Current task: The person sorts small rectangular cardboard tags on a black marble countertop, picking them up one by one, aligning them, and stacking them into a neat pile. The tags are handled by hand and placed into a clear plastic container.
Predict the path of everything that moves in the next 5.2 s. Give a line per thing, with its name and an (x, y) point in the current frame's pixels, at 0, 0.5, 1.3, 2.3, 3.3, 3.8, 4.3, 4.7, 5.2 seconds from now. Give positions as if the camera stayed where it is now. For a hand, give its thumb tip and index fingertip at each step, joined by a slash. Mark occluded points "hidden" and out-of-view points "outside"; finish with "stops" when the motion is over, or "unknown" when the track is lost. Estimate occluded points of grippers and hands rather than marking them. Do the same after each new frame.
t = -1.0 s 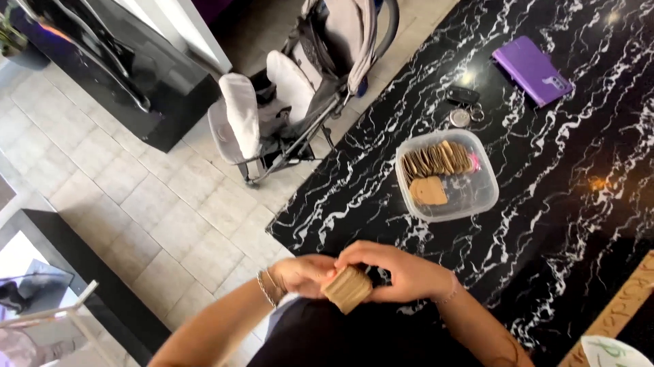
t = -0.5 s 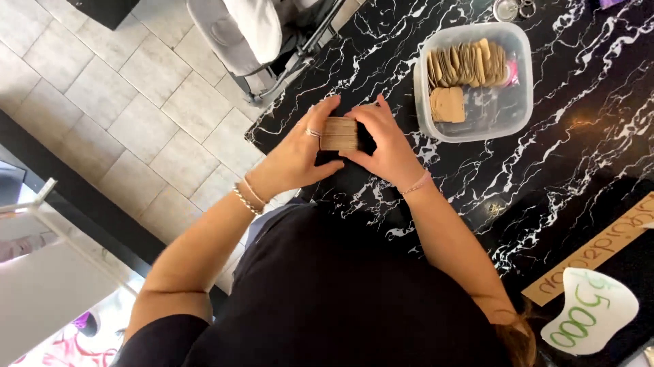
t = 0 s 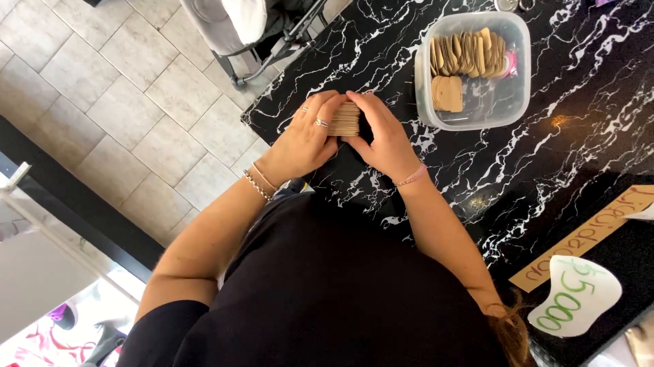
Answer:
single brown cardboard tag: (449, 93) (449, 93) (449, 93) hidden (496, 75) (345, 66) (335, 96) hidden hidden
left hand: (331, 139)/(346, 97) (344, 136)/(339, 101) (407, 182)/(400, 175) (482, 93)/(459, 104) (494, 66)/(485, 72) (334, 61)/(342, 60) (327, 90)/(339, 95) (337, 106)/(340, 103) (339, 147)/(333, 82)
right hand: (339, 135)/(348, 91) (340, 134)/(348, 97) (341, 140)/(347, 100) (330, 155)/(333, 122) (337, 136)/(347, 123) (339, 136)/(339, 101) (336, 135)/(349, 103) (338, 134)/(346, 89) (337, 125)/(342, 83)

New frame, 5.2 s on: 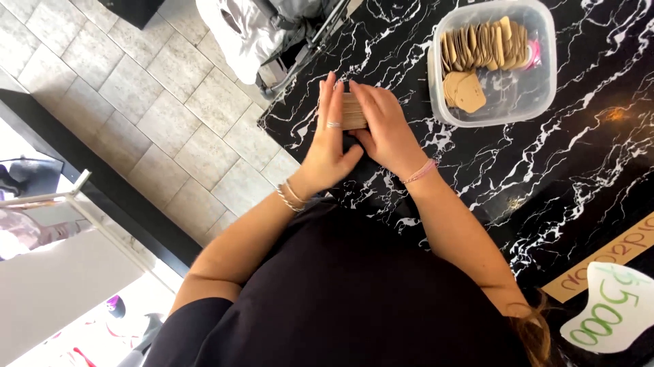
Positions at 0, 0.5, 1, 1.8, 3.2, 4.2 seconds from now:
stack of brown cardboard tags: (352, 111) (355, 104) (357, 103) (346, 110) (342, 114) (324, 149)
left hand: (351, 146)/(341, 83) (352, 122)/(352, 80) (350, 123)/(348, 79) (411, 162)/(403, 168) (402, 178)/(401, 181) (284, 89)/(305, 83)
right hand: (349, 125)/(351, 83) (354, 119)/(357, 73) (351, 125)/(373, 71) (343, 131)/(343, 87) (343, 133)/(338, 94) (345, 149)/(318, 126)

